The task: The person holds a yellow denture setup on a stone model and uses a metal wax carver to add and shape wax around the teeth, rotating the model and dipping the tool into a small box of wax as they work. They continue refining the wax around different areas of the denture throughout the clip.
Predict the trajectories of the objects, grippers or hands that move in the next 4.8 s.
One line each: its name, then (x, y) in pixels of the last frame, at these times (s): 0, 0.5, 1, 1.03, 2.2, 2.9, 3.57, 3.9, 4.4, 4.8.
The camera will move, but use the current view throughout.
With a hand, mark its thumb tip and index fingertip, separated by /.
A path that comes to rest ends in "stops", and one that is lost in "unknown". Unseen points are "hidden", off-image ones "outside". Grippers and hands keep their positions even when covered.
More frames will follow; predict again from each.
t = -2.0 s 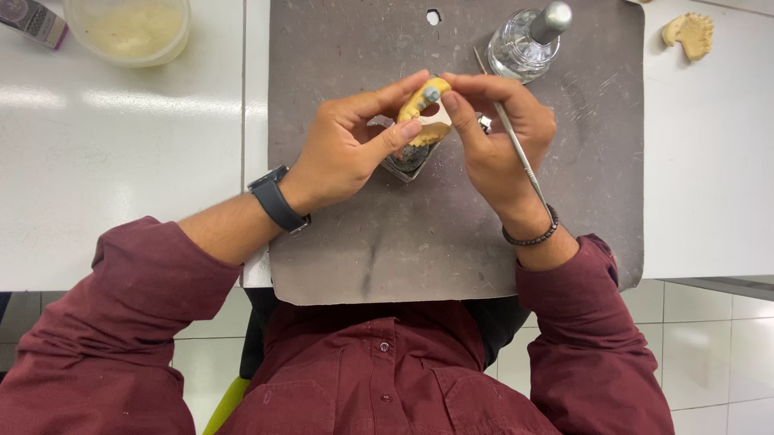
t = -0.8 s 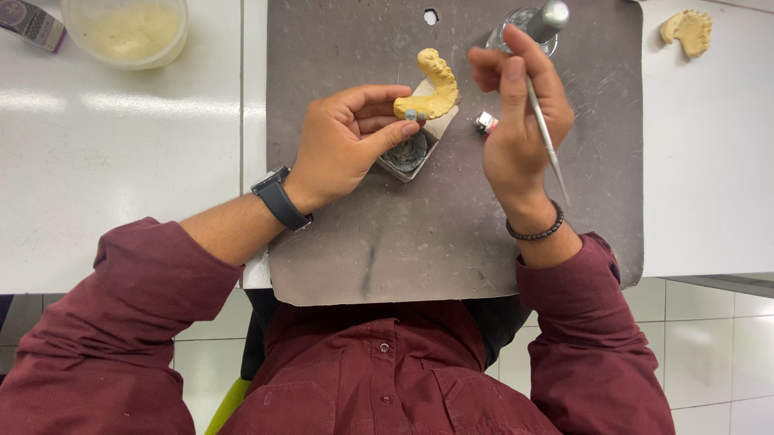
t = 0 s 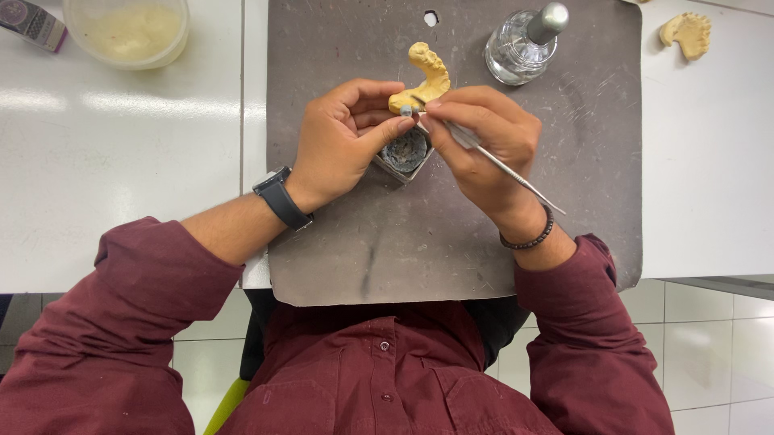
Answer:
yellow dental model with blue wax: (424, 81) (425, 72) (427, 78) (427, 77) (426, 81) (426, 84) (415, 77) (419, 80) (409, 86) (402, 82)
metal wax carver: (489, 157) (480, 172) (470, 182) (469, 182) (469, 182) (562, 144) (492, 139) (493, 141) (492, 143) (485, 140)
left hand: (405, 123)/(404, 88) (398, 123)/(395, 79) (401, 126)/(400, 85) (401, 126)/(400, 85) (402, 126)/(402, 86) (399, 121)/(398, 83) (395, 116)/(396, 84) (403, 131)/(405, 98) (407, 135)/(408, 112) (406, 130)/(405, 108)
right hand: (425, 117)/(432, 105) (425, 122)/(439, 115) (421, 125)/(433, 130) (420, 126)/(432, 130) (420, 126)/(432, 130) (521, 100)/(498, 63) (422, 118)/(447, 84) (432, 104)/(447, 85) (433, 99)/(443, 81) (425, 122)/(436, 82)

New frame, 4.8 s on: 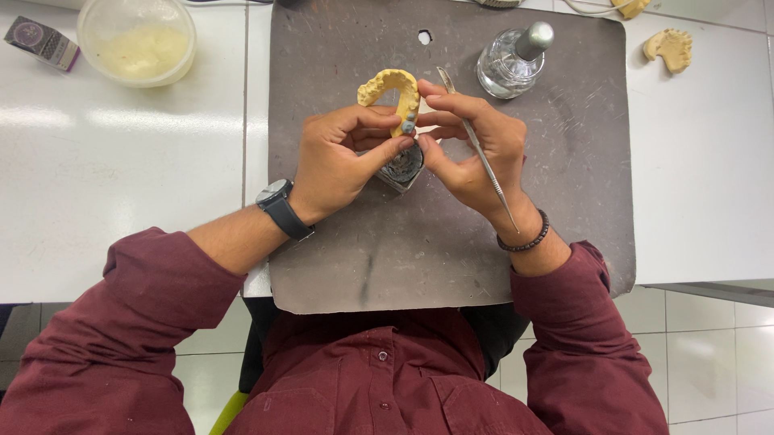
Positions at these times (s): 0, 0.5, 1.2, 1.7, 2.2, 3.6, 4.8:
yellow dental model with blue wax: (398, 97) (406, 93) (391, 87) (411, 83) (410, 104) (400, 119) (389, 129)
metal wax carver: (479, 151) (497, 160) (458, 155) (495, 152) (511, 140) (494, 152) (483, 181)
left hand: (403, 142)/(402, 121) (397, 135)/(397, 112) (404, 136)/(380, 61) (410, 156)/(422, 102) (379, 116)/(354, 55) (389, 122)/(401, 90) (395, 124)/(395, 105)
right hand: (421, 135)/(430, 97) (460, 110)/(447, 97) (399, 145)/(415, 107) (433, 119)/(444, 113) (440, 111)/(449, 107) (429, 121)/(440, 111) (422, 137)/(440, 136)

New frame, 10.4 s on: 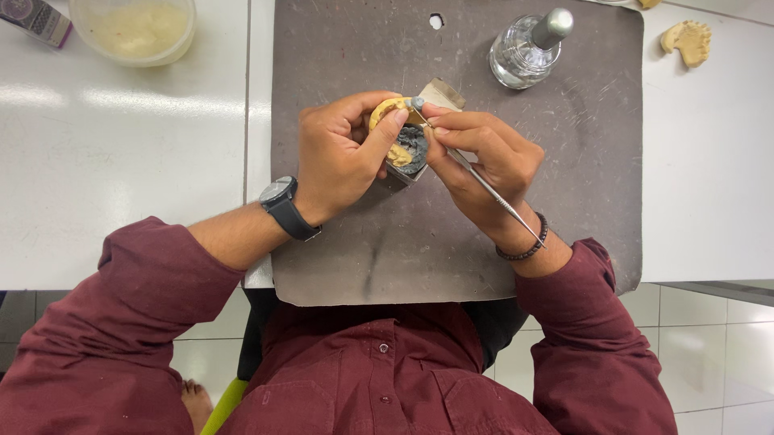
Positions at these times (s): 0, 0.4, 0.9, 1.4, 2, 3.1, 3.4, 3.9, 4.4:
metal wax carver: (480, 179) (485, 175) (485, 176) (493, 169) (486, 174) (477, 191) (483, 188) (534, 159) (558, 155)
left hand: (398, 113)/(403, 102) (397, 111)/(404, 102) (399, 108)/(408, 101) (402, 109)/(412, 103) (400, 110)/(407, 100) (403, 123)/(402, 99) (405, 124)/(403, 100) (390, 108)/(399, 108) (403, 110)/(397, 86)
right hand: (426, 131)/(444, 134) (428, 128)/(445, 131) (427, 133)/(443, 135) (429, 129)/(451, 130) (426, 134)/(446, 135) (423, 141)/(447, 146) (425, 141)/(451, 145) (481, 118)/(457, 106) (537, 112)/(475, 101)

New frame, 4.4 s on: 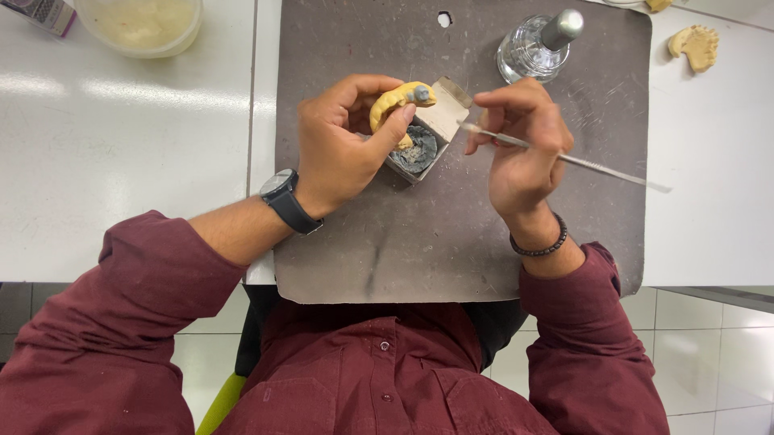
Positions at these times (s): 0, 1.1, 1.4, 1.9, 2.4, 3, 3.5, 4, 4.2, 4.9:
yellow dental model with blue wax: (397, 109) (401, 129) (402, 132) (401, 131) (404, 129) (417, 122) (402, 117) (391, 113) (403, 118) (431, 122)
metal wax carver: (564, 157) (496, 192) (487, 200) (484, 205) (489, 202) (529, 169) (525, 174) (535, 173) (496, 153) (517, 144)
left hand: (409, 109)/(403, 84) (417, 136)/(406, 119) (417, 138)/(404, 114) (413, 139)/(402, 116) (416, 134)/(406, 112) (430, 132)/(420, 105) (410, 123)/(400, 99) (397, 116)/(392, 92) (408, 123)/(408, 95) (214, 128)/(210, 66)
right hand: (544, 114)/(481, 101) (431, 138)/(453, 142) (429, 137)/(451, 143) (428, 142)/(449, 149) (435, 141)/(453, 147) (484, 115)/(503, 122) (488, 124)/(459, 108) (536, 127)/(466, 99) (444, 122)/(444, 95) (449, 107)/(451, 90)

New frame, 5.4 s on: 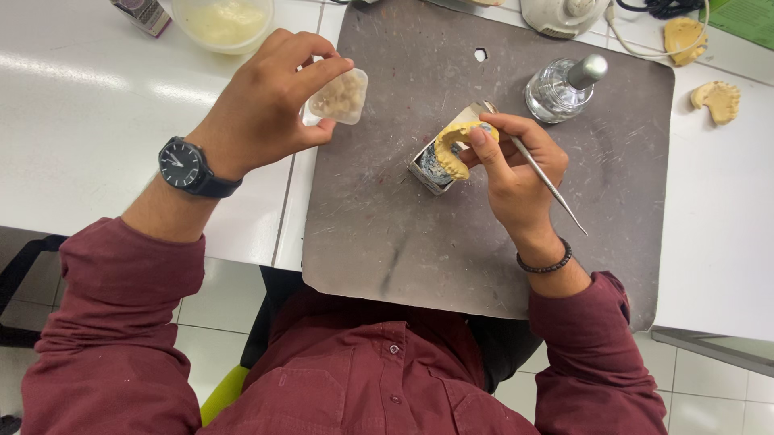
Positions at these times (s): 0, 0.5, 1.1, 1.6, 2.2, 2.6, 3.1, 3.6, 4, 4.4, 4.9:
yellow dental model with blue wax: (460, 144) (460, 145) (462, 142) (459, 136) (437, 134) (431, 132) (430, 135) (429, 136) (430, 136) (426, 136) (422, 133)
metal wax carver: (539, 172) (539, 173) (540, 171) (528, 168) (544, 167) (518, 188) (495, 205) (489, 210) (487, 209) (529, 200) (552, 199)
small square clear plastic container: (337, 94) (358, 101) (357, 88) (298, 59) stops
left hand: (328, 112)/(347, 67) (361, 135)/(379, 75) (363, 110)/(360, 55) (436, 144)/(449, 85) (435, 136)/(448, 109) (432, 140)/(443, 105) (428, 149)/(440, 112) (427, 148)/(438, 113) (425, 148)/(438, 113) (428, 133)/(440, 118) (426, 128)/(437, 114)
right hand: (480, 133)/(484, 118) (478, 133)/(484, 118) (480, 132)/(485, 118) (470, 134)/(478, 113) (523, 116)/(491, 107) (468, 139)/(475, 132) (452, 148)/(468, 151) (450, 150)/(464, 155) (450, 150)/(464, 155) (488, 136)/(504, 145) (515, 148)/(482, 116)

